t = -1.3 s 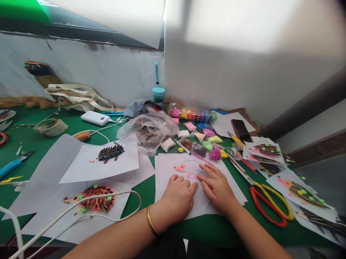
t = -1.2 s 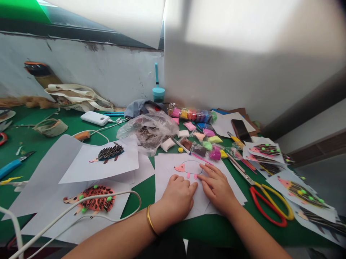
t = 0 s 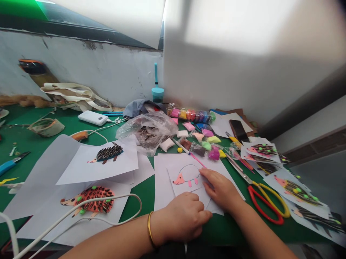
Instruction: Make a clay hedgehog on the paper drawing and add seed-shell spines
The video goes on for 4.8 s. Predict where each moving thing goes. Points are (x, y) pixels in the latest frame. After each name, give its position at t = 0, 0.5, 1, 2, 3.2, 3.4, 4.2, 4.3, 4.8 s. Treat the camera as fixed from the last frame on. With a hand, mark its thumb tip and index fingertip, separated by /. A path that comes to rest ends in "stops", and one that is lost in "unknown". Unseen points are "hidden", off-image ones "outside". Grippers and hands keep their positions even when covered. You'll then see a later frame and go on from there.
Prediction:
pink plastic sculpting tool: (200, 163) (196, 159) (196, 159) (208, 166) hidden hidden (203, 168) stops
left hand: (200, 225)/(208, 217) (200, 227)/(204, 220) (200, 218)/(207, 212) (199, 188)/(199, 186) (202, 213)/(201, 204) (202, 212)/(200, 202) (202, 210)/(201, 203) (202, 210)/(201, 202) (201, 210)/(200, 200)
right hand: (207, 182)/(199, 171) (204, 175)/(191, 169) (199, 160)/(198, 160) (202, 191)/(195, 181) (186, 151)/(184, 152) (201, 161)/(204, 163) (204, 168)/(203, 169) stops

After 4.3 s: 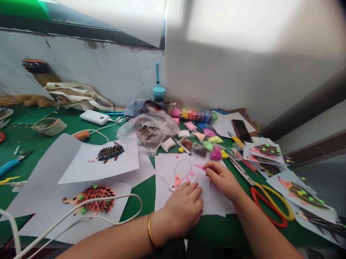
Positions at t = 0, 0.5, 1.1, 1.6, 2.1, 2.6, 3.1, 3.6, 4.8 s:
left hand: (203, 211)/(202, 202) (202, 211)/(201, 200) (201, 206)/(197, 197) (199, 205)/(196, 191) (198, 203)/(196, 193) (196, 204)/(194, 193) (196, 204)/(195, 193) (196, 205)/(195, 192) (199, 208)/(197, 187)
right hand: (206, 169)/(204, 169) (207, 168)/(203, 170) (202, 173)/(196, 167) (201, 175)/(195, 172) (200, 174)/(196, 173) (200, 173)/(196, 173) (200, 172)/(196, 174) (200, 174)/(197, 174) (201, 172)/(197, 171)

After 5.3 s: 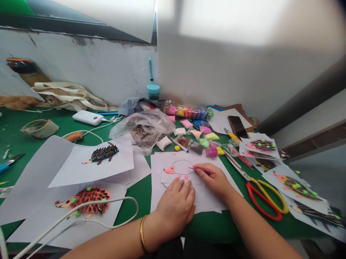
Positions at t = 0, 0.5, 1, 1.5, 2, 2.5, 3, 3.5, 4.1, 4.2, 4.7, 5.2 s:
pink plastic sculpting tool: (202, 170) (202, 181) (202, 182) (203, 183) (202, 183) (204, 182) (205, 175) (204, 174) (204, 175) (204, 175) (201, 172) (204, 177)
left hand: (194, 206)/(194, 190) (196, 208)/(194, 192) (195, 207)/(193, 192) (195, 207)/(194, 191) (195, 206)/(194, 191) (195, 206)/(194, 191) (193, 207)/(191, 190) (193, 208)/(192, 186) (196, 200)/(191, 177) (196, 200)/(190, 176) (204, 227)/(202, 196) (203, 219)/(197, 191)
right hand: (198, 170)/(193, 168) (197, 182)/(196, 183) (197, 181)/(197, 185) (196, 182)/(197, 187) (195, 181)/(196, 186) (197, 181)/(198, 186) (200, 175)/(201, 179) (198, 173)/(195, 175) (197, 173)/(195, 175) (198, 173)/(196, 175) (196, 171)/(193, 170) (199, 176)/(198, 177)

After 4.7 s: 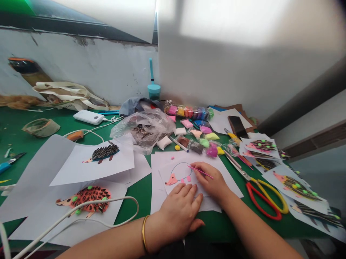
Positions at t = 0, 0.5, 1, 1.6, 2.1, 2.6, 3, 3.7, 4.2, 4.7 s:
pink plastic sculpting tool: (201, 171) (204, 176) (201, 178) (200, 181) (201, 187) (201, 186) (201, 186) (203, 185) (202, 184) (200, 183)
left hand: (204, 225)/(202, 195) (203, 218)/(197, 190) (203, 218)/(197, 190) (202, 218)/(197, 188) (203, 217)/(197, 189) (202, 217)/(197, 189) (202, 217)/(197, 189) (202, 214)/(198, 190) (199, 212)/(197, 190) (199, 212)/(195, 193)
right hand: (196, 170)/(193, 169) (199, 175)/(198, 176) (197, 177)/(195, 178) (197, 179)/(195, 182) (199, 185)/(199, 189) (201, 183)/(200, 188) (199, 183)/(199, 188) (201, 183)/(200, 186) (197, 181)/(196, 182) (195, 181)/(193, 182)

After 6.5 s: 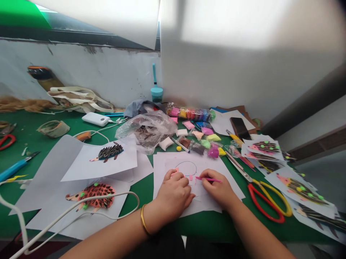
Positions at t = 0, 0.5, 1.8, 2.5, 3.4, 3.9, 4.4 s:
pink plastic sculpting tool: (208, 179) (208, 181) (203, 166) hidden (203, 168) stops
left hand: (194, 195)/(187, 194) (196, 187)/(193, 183) (177, 159)/(173, 159) (191, 160)/(189, 166) (192, 167)/(189, 176) (202, 218)/(200, 203) (202, 216)/(200, 202)
right hand: (204, 179)/(201, 180) (206, 182)/(204, 184) (207, 166)/(196, 161) (189, 163)/(186, 162) (202, 160)/(204, 169) (206, 176)/(197, 171) (200, 186)/(191, 180)

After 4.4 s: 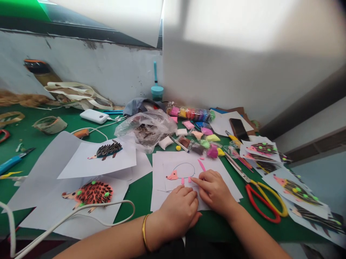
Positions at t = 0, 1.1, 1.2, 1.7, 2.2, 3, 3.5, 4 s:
small paper with pink clay hedgehog drawing: (183, 176) (183, 176) (183, 176) (183, 176) (183, 176) (183, 176) (184, 173) (187, 169)
left hand: (200, 215)/(198, 202) (200, 213)/(198, 204) (200, 213)/(198, 204) (200, 212)/(198, 204) (199, 212)/(198, 203) (199, 212)/(199, 204) (196, 212)/(194, 203) (199, 207)/(192, 202)
right hand: (200, 185)/(190, 180) (199, 188)/(190, 184) (200, 188)/(191, 185) (197, 188)/(188, 183) (200, 184)/(191, 179) (198, 187)/(189, 179) (201, 178)/(195, 173) (198, 149)/(200, 145)

